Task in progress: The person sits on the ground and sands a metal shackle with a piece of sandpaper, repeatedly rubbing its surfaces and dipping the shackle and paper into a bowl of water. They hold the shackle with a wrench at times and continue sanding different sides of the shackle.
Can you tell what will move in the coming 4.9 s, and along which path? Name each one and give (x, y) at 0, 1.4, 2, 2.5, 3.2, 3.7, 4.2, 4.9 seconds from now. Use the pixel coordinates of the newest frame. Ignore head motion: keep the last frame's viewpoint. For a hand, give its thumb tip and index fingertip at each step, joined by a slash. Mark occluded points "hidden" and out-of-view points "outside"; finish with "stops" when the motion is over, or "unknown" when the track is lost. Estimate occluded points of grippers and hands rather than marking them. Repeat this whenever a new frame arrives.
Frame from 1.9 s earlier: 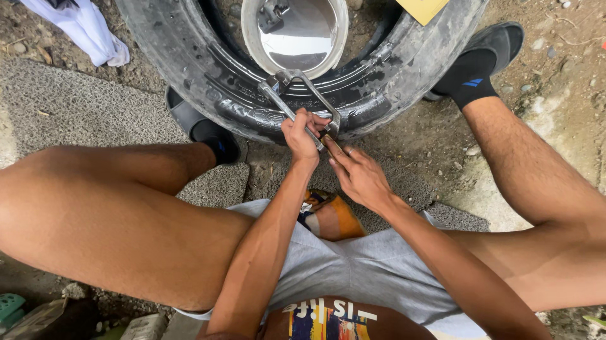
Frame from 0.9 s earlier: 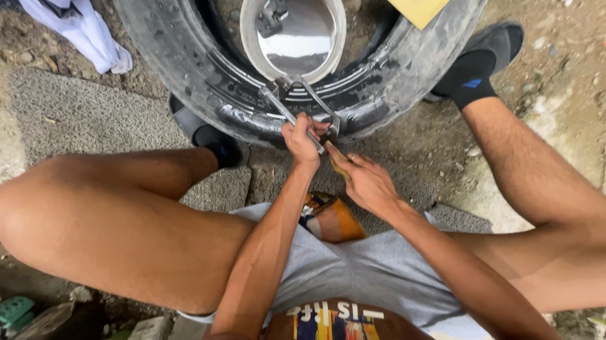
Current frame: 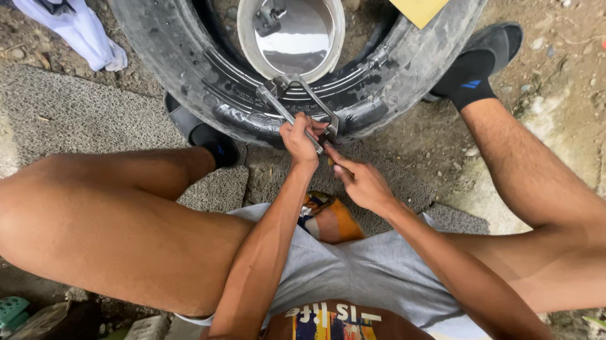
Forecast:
metal shackle bracket: (299, 109) (297, 109) (298, 109) (297, 104) (312, 123) (306, 114) (303, 114) (301, 117)
small folded piece of sandpaper: (333, 159) (329, 144) (352, 165) (384, 131) (386, 123) (351, 130) (338, 130) (346, 141)
left hand: (301, 116)/(312, 130) (302, 117)/(310, 129) (299, 113)/(308, 127) (298, 107)/(287, 101) (322, 112)/(317, 110) (323, 111)/(320, 103) (324, 115)/(320, 107) (325, 121)/(321, 110)
right hand: (333, 167)/(323, 141) (340, 162)/(319, 131) (370, 178)/(346, 149) (383, 145)/(363, 140) (397, 114)/(376, 118) (353, 141)/(344, 128) (358, 141)/(330, 118) (358, 142)/(333, 124)

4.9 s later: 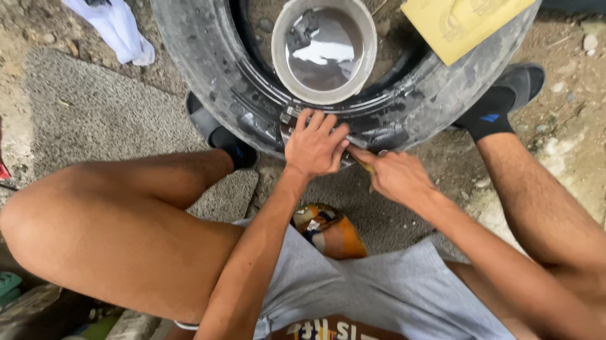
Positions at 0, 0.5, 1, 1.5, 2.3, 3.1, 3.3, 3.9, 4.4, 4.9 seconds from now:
small folded piece of sandpaper: (363, 161) (358, 159) (367, 166) (359, 158) (363, 160) (393, 156) (388, 164) (372, 166) (368, 152) (368, 152)
right hand: (375, 164)/(351, 143) (370, 165)/(351, 148) (378, 174)/(352, 151) (375, 166)/(349, 141) (372, 162)/(347, 140) (409, 167)/(387, 147) (401, 171)/(375, 154) (374, 164)/(360, 149) (364, 169)/(355, 149) (372, 171)/(356, 146)

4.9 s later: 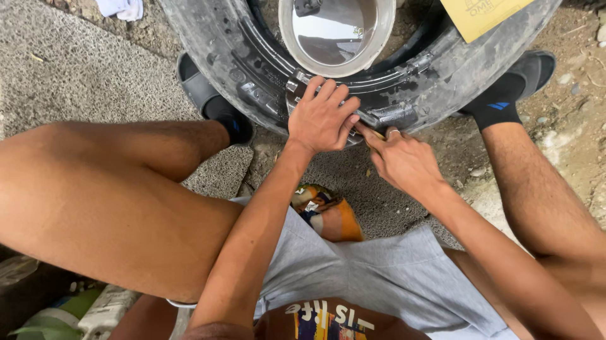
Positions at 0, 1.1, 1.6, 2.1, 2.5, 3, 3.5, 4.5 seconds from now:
right hand: (375, 152)/(361, 126) (386, 148)/(360, 123) (377, 149)/(372, 133) (372, 149)/(359, 128) (375, 144)/(360, 125) (369, 145)/(359, 128) (368, 134)/(357, 126) (369, 137)/(363, 133)

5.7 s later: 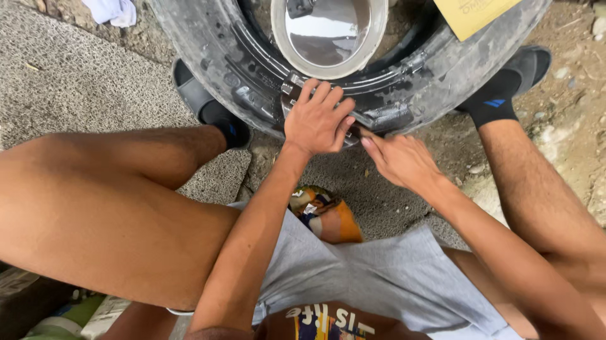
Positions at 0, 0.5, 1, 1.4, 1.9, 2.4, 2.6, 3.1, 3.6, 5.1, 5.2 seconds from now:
metal shackle bracket: (327, 110) (328, 109) (328, 112) (330, 117) (335, 104) (326, 101) (327, 100) (327, 98) stops
small folded piece of sandpaper: (368, 135) (389, 138) (408, 130) (427, 138) (371, 145) (364, 149) (366, 146) (359, 154) (351, 144) (354, 149) (358, 163)
left hand: (350, 119)/(345, 109) (350, 120)/(346, 107) (357, 118)/(349, 104) (352, 100)/(332, 103) (314, 74)/(325, 96) (299, 85)/(316, 101) (300, 84)/(318, 102) (301, 83)/(317, 99) (302, 82)/(319, 96) (305, 74)/(321, 91) (306, 75)/(320, 93)
right hand: (367, 139)/(360, 127) (402, 152)/(393, 130) (414, 136)/(403, 134) (443, 124)/(414, 128) (373, 159)/(365, 143) (364, 163)/(359, 142) (357, 164)/(352, 140) (371, 167)/(352, 129) (363, 158)/(348, 123) (361, 156)/(348, 121) (364, 166)/(350, 127)

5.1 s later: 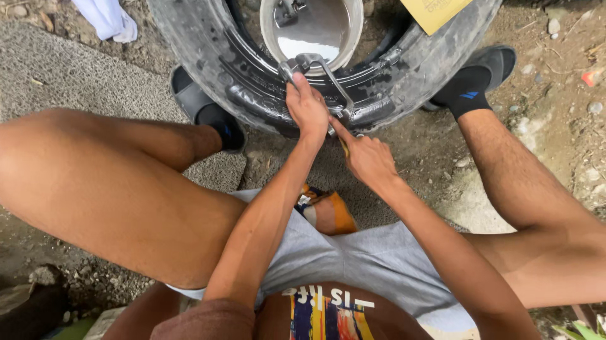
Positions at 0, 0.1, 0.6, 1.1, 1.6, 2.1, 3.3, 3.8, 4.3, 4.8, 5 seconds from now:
small folded piece of sandpaper: (343, 142) (347, 155) (342, 144) (336, 139) (374, 151) (347, 141) (340, 132) (338, 129) (343, 143) (341, 134) (342, 134)
right hand: (350, 149)/(335, 116) (353, 158)/(337, 121) (354, 153)/(336, 116) (346, 145)/(328, 113) (370, 153)/(365, 139) (340, 151)/(333, 123) (348, 146)/(344, 132) (342, 144)/(338, 127) (335, 146)/(337, 132) (342, 149)/(335, 125) (342, 149)/(336, 122)

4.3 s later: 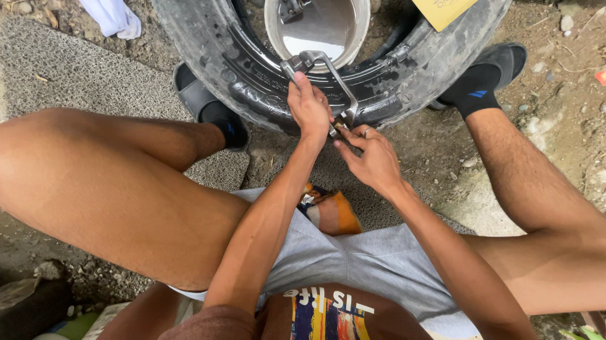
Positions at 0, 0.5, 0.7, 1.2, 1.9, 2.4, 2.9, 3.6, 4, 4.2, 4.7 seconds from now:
right hand: (340, 144)/(342, 130) (346, 147)/(340, 123) (347, 147)/(341, 120) (346, 146)/(340, 119) (346, 133)/(339, 151) (349, 140)/(345, 160) (355, 144)/(351, 128) (344, 147)/(341, 134) (345, 144)/(340, 132) (344, 144)/(340, 128) (345, 140)/(342, 134)

